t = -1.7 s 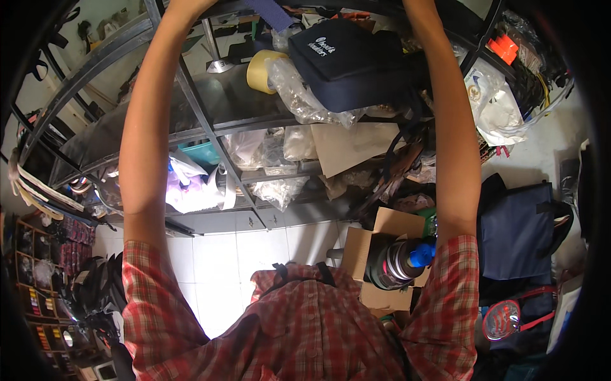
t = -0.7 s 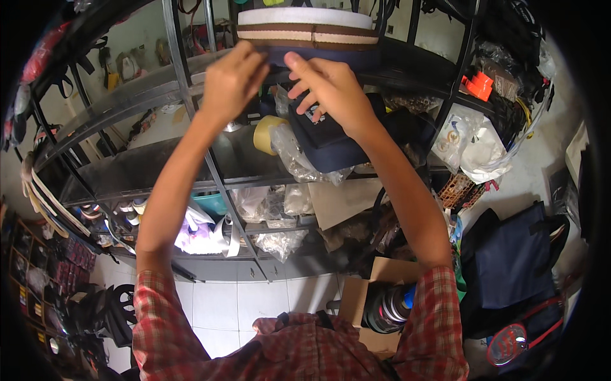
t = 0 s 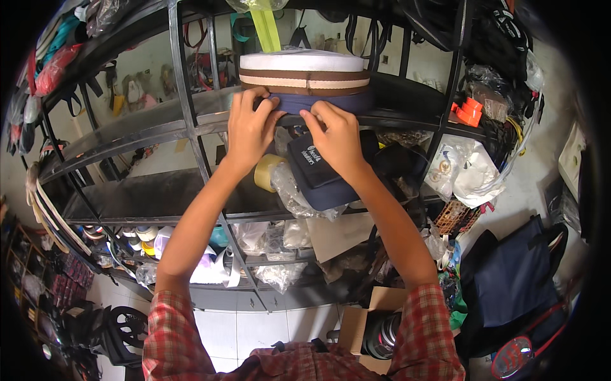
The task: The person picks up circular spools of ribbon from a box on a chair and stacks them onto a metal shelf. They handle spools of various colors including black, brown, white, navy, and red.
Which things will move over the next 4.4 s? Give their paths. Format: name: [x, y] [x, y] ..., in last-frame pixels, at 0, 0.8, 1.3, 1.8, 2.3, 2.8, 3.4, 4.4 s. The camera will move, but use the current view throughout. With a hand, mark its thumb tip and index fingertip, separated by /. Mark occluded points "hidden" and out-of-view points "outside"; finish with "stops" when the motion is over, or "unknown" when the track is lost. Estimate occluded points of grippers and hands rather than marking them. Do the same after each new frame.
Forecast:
left hand: [282, 115]/[277, 101] [285, 111]/[290, 101] [287, 113]/[286, 101] [319, 249]/[324, 249] outside outside outside outside
right hand: [306, 112]/[317, 118] [357, 133]/[359, 125] [354, 132]/[358, 113] [400, 304]/[404, 295] outside outside unknown

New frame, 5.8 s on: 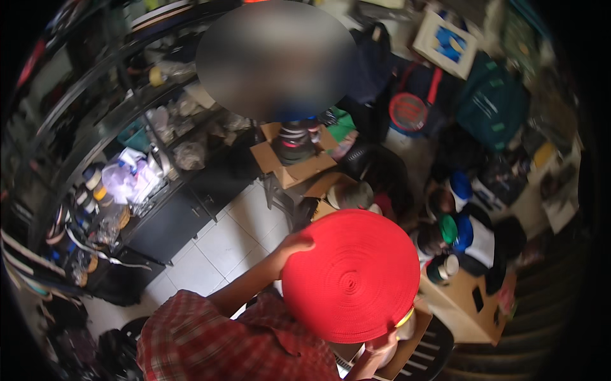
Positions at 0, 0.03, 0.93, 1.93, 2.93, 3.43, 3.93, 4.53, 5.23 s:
large red ribbon spool: [350, 277] [345, 270] [183, 97] hidden outside outside outside outside [154, 4]
left hand: [315, 246]/[325, 240] [301, 240]/[312, 234] [135, 112]/[145, 105] outside outside outside/[179, 3] [203, 1]/outside outside [128, 17]/[126, 22]
right hand: [394, 333]/[394, 305] [389, 329]/[388, 299] [251, 80]/[230, 85] outside outside outside outside outside [173, 0]/outside

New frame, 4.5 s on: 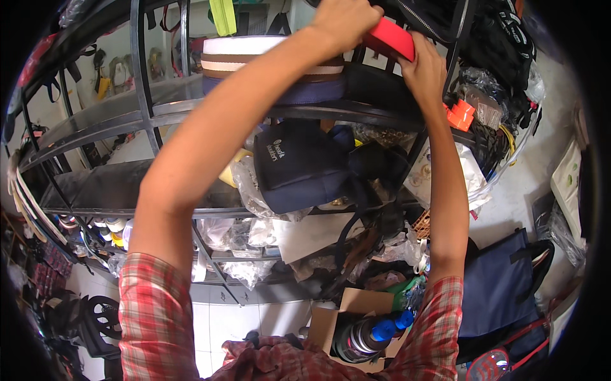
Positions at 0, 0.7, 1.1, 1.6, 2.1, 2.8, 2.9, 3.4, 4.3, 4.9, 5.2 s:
large red ribbon spool: [382, 33] [258, 11] [261, 14] [260, 23] [275, 24] [270, 25] [272, 24] [270, 25] [239, 26] hidden hidden
left hand: [363, 26]/[366, 12] [197, 19]/[206, 25] [218, 9]/[230, 9] [202, 10]/[226, 19] [206, 11]/[231, 22] [203, 24]/[229, 28] [204, 23]/[229, 26] [227, 26]/[201, 27] [242, 57]/[205, 35] outside unknown
right hand: [395, 48]/[407, 30] [312, 22]/outside [312, 18]/outside [312, 40]/outside [352, 25]/[335, 30] [352, 30]/[341, 32] [355, 30]/[343, 33] [312, 48]/[340, 43] [298, 121]/[321, 101] outside unknown

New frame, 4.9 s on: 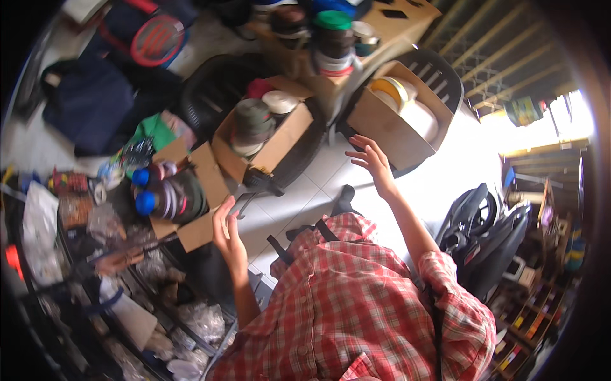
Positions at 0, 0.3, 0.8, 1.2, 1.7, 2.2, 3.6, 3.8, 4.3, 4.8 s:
large white ribbon spool with frayed end: [419, 120] [419, 120] [419, 120] [419, 120] [419, 120] [419, 120] [419, 120] [419, 120] [419, 120] [408, 134]
small yellow ribbon spool: [387, 87] [387, 87] [387, 87] [387, 87] [387, 87] [388, 91] [409, 81] [395, 79] [394, 92] [396, 94]
grey ribbon spool: [383, 96] [383, 96] [383, 96] [383, 96] [383, 96] [383, 105] [383, 114] [381, 112] [387, 108] [393, 103]
left hand: [230, 216]/[228, 203] [317, 104]/[319, 95] [392, 75]/[395, 91] [392, 94]/[397, 84] [378, 98]/[388, 92] [371, 95]/[373, 95] [374, 112]/[375, 105] [377, 113]/[376, 104] [385, 93]/[385, 90] [386, 99]/[387, 93]
right hand: [366, 147]/[354, 137] [426, 136]/[414, 128] [459, 129]/[446, 125] [438, 113]/[429, 113] [417, 114]/[413, 115] [394, 103]/[392, 92] [406, 92]/[410, 96] [395, 94]/[400, 91] [389, 102]/[389, 96] [412, 147]/[405, 158]

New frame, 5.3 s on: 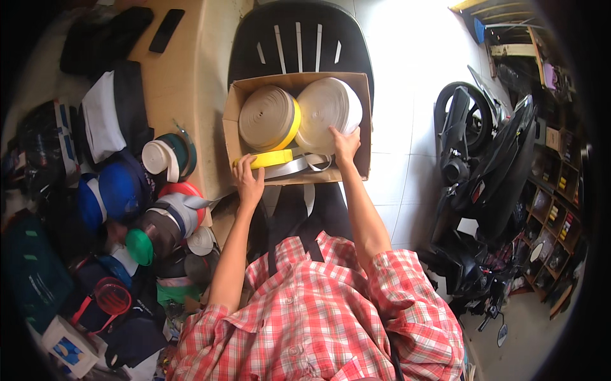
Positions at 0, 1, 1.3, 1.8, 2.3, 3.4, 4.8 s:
large white ribbon spool with frayed end: [328, 114] [415, 217] [491, 266] hidden hidden outside outside
left hand: [261, 168]/[254, 157] [359, 173]/[366, 153] [417, 222]/[425, 207] unknown
right hand: [331, 128]/[350, 126] [430, 264]/[456, 255] [500, 314]/[532, 309] unknown

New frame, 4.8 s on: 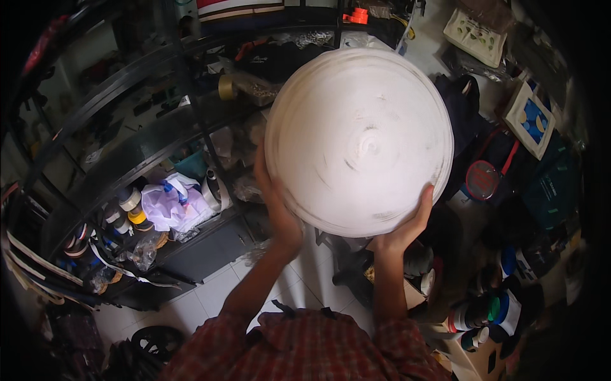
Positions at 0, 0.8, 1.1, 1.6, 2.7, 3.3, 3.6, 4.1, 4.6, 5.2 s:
large white ribbon spool with frayed end: [360, 143] [320, 3] [322, 0] outside outside outside outside outside outside hidden
left hand: [274, 171]/[265, 141] outside outside outside outside outside outside outside outside [288, 79]/[297, 72]
right hand: [431, 188]/[416, 167] [354, 3]/outside outside outside outside outside outside outside outside [353, 106]/[343, 101]

